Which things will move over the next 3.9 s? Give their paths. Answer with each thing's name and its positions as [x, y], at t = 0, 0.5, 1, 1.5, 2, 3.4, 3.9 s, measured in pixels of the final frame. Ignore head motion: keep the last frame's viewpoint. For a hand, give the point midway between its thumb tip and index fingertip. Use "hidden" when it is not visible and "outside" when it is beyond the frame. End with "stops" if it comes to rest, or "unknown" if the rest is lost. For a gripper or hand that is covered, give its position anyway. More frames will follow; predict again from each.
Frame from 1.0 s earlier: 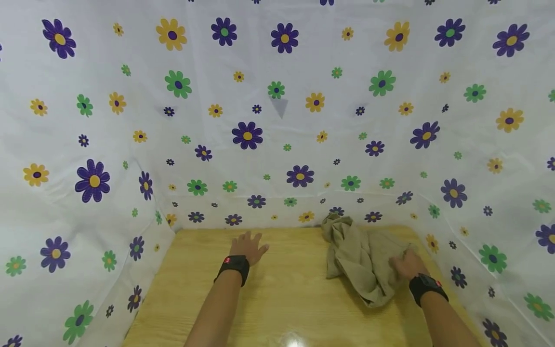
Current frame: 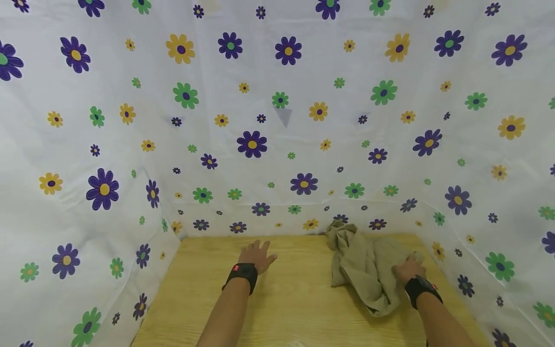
khaki trousers: [364, 267] [360, 265] [344, 254] [326, 244] [329, 247] [287, 259] [296, 266]
left hand: [265, 244] [273, 246] [289, 260] [300, 263] [310, 261] [235, 244] [223, 253]

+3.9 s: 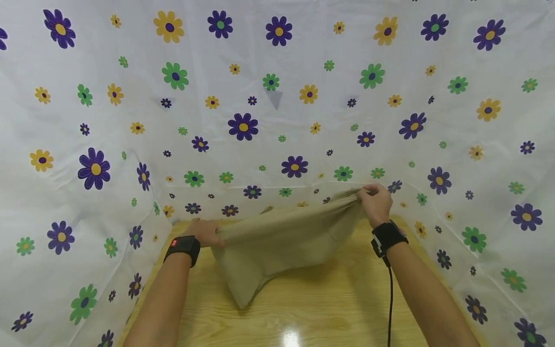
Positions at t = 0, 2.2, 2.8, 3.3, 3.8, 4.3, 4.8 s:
khaki trousers: [286, 243] [296, 273] [284, 255] [283, 267] [285, 271] stops
left hand: [216, 235] [210, 264] [175, 242] [191, 251] [198, 262] [221, 256] [225, 251]
right hand: [346, 188] [369, 255] [375, 249] [370, 253] [369, 255] [367, 254] [366, 245]

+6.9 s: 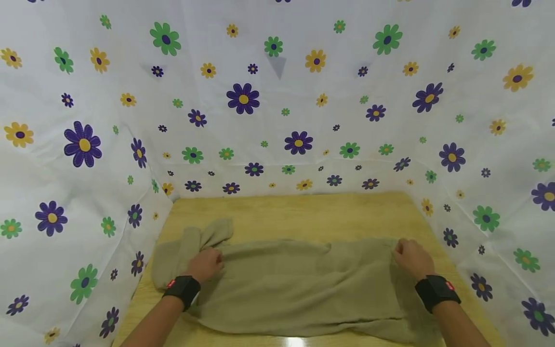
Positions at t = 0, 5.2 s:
khaki trousers: [295, 287] [285, 264]
left hand: [217, 258] [182, 235]

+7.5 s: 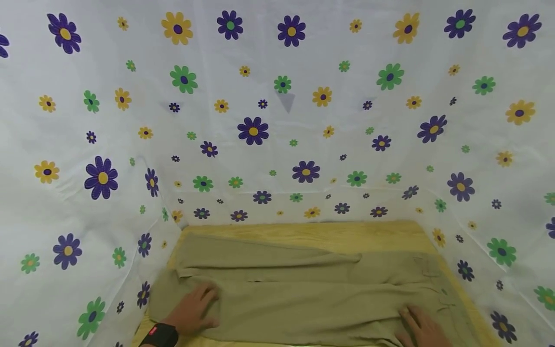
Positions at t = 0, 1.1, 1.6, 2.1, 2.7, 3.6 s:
khaki trousers: [308, 293] [311, 300] [311, 300] [311, 282] stops
left hand: [214, 300] [207, 322] [185, 328] [165, 265] [183, 237] [216, 249]
right hand: [381, 312] [391, 330] unknown

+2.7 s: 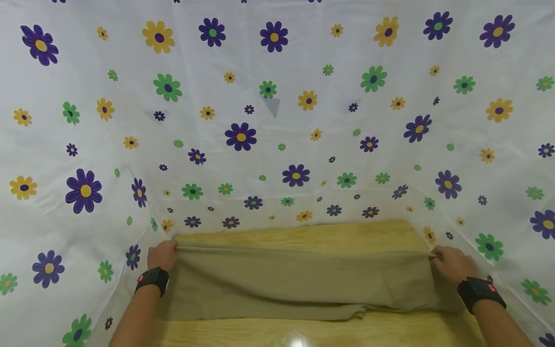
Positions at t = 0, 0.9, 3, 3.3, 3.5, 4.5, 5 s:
khaki trousers: [302, 282] [302, 285] [278, 281] [273, 279] [272, 279] [273, 280] [283, 280]
left hand: [173, 246] [208, 257] [210, 256] [211, 256] [211, 256] [170, 272] [212, 235]
right hand: [414, 253] [410, 265] [320, 248] [299, 272] [309, 273] [306, 284] [305, 283]

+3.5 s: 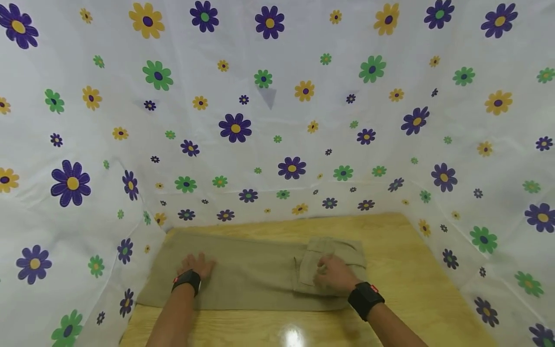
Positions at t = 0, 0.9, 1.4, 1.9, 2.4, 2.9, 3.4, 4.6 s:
khaki trousers: [267, 273] [268, 273] [278, 274] [296, 273] [295, 274] [296, 273] [305, 270] [289, 279]
left hand: [206, 250] [164, 266] [206, 229] unknown
right hand: [304, 267] [301, 278] [301, 277] [302, 277] [334, 253] [347, 271] [332, 235] [270, 257]

